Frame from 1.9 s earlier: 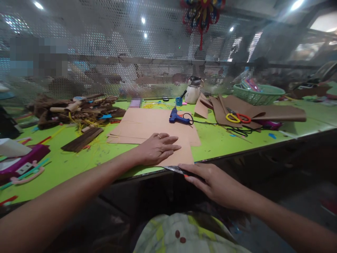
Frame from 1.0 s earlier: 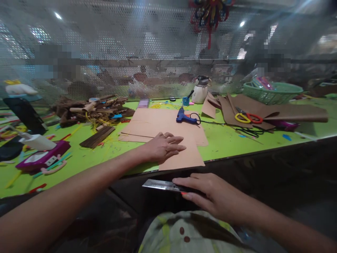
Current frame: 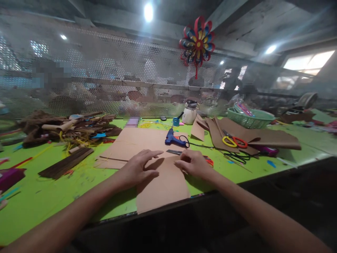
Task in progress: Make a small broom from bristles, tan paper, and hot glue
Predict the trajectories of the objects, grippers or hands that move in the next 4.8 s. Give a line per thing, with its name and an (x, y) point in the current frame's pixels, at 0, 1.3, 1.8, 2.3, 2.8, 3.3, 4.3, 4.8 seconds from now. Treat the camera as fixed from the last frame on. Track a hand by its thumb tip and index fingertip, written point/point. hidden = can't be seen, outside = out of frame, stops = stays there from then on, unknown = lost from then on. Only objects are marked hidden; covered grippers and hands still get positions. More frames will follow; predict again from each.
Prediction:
folded tan paper: (162, 184) (159, 186) (159, 174) (149, 158) (164, 178) (156, 157) (159, 183) (160, 187)
left hand: (158, 173)/(163, 153) (154, 173)/(160, 162) (153, 160)/(155, 149) (143, 148)/(141, 146) (152, 159)/(150, 159) (136, 155)/(129, 167) (127, 189)/(123, 205) (131, 187)/(119, 192)

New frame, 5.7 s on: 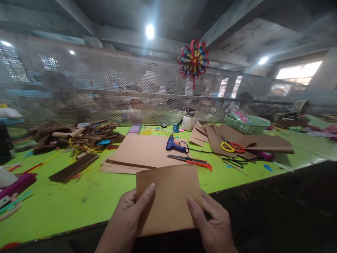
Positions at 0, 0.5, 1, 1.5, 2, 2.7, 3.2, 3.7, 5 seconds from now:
folded tan paper: (169, 199) (172, 204) (171, 206) (170, 206) (168, 197) (166, 187) (169, 182) (159, 179) (158, 182)
left hand: (159, 186)/(164, 187) (158, 191)/(166, 187) (162, 196)/(167, 190) (163, 199)/(167, 195) (159, 193)/(161, 187) (157, 186)/(157, 179) (164, 173)/(166, 171) unknown
right hand: (190, 202)/(181, 203) (192, 204)/(186, 205) (191, 204)/(188, 212) (190, 207)/(187, 217) (192, 210)/(195, 180) (183, 193)/(180, 183) (171, 155)/(171, 146) (155, 162)/(161, 165) (155, 166)/(158, 166)

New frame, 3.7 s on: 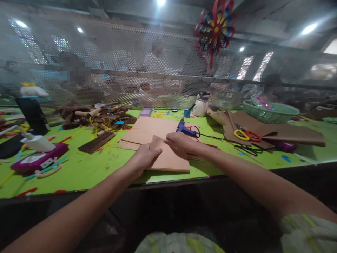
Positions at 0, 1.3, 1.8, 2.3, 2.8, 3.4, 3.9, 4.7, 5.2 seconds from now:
orange utility knife: (206, 146) (206, 146) (206, 146) (206, 146) (206, 146) (206, 146) (206, 146) (199, 143) (206, 148)
right hand: (165, 142)/(170, 145) (165, 145)/(167, 145) (180, 184)/(172, 172) (175, 189)/(171, 170) (184, 187)/(180, 171) (189, 187)/(184, 170) (189, 186)/(184, 170) (202, 148)/(203, 145) (213, 152)/(209, 150)

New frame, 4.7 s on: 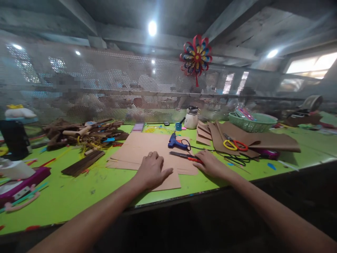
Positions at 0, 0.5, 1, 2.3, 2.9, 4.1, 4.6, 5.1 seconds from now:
orange utility knife: (190, 157) (196, 162) (198, 164) (200, 183) (204, 193) (189, 200) (174, 202) (167, 205)
folded tan paper: (162, 177) (164, 177) (164, 178) (165, 177) (168, 183) stops
left hand: (172, 168)/(162, 166) (172, 169)/(163, 162) (172, 169)/(163, 164) (170, 166)/(166, 164) (174, 172)/(171, 170) stops
right hand: (194, 161)/(195, 158) (204, 166)/(200, 164) (207, 169)/(202, 165) (209, 187)/(199, 181) (216, 199)/(202, 190) (199, 206)/(188, 198) (184, 209)/(177, 205) (178, 211)/(169, 206)

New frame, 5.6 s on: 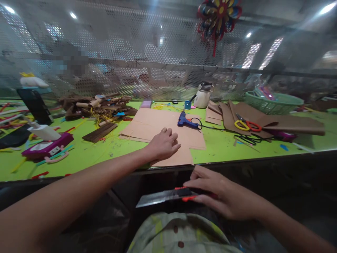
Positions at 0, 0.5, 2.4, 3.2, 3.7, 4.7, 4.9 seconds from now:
orange utility knife: (176, 195) (193, 130) (190, 126) stops
folded tan paper: (174, 155) (170, 157) hidden (213, 103) (163, 123) (170, 132) (170, 132)
left hand: (180, 145)/(175, 142) (179, 146)/(170, 143) (171, 138)/(169, 140) (171, 139)/(169, 141) (161, 118)/(165, 121) (169, 125)/(173, 131) (170, 126)/(174, 130)
right hand: (198, 197)/(185, 190) (198, 134)/(196, 132) unknown

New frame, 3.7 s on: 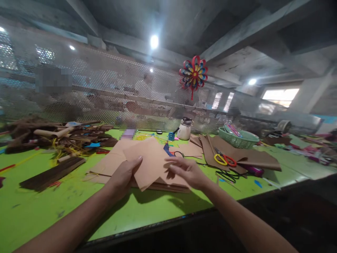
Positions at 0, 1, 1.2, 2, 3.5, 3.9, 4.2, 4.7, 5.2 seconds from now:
folded tan paper: (147, 162) (154, 173) (154, 173) (158, 176) (162, 169) (158, 184) (157, 186) (159, 189) (166, 192)
bundle of dark brown bristles: (53, 173) (53, 173) (53, 173) (53, 173) (53, 173) (52, 174) (52, 174) (36, 162) (131, 149)
left hand: (146, 156)/(150, 159) (154, 165)/(158, 170) (155, 166)/(159, 170) (158, 174)/(161, 171) (136, 171)/(144, 167) (73, 156)/(52, 162) (83, 166)/(59, 171) (62, 158)/(56, 159) (133, 153)/(134, 150)
right hand: (170, 165)/(164, 159) (191, 153)/(191, 150) (190, 152)/(191, 150) (185, 142)/(184, 147) (170, 170)/(168, 165) (166, 177)/(162, 171) (165, 178)/(161, 168) (165, 177)/(160, 170) (154, 163)/(151, 141)

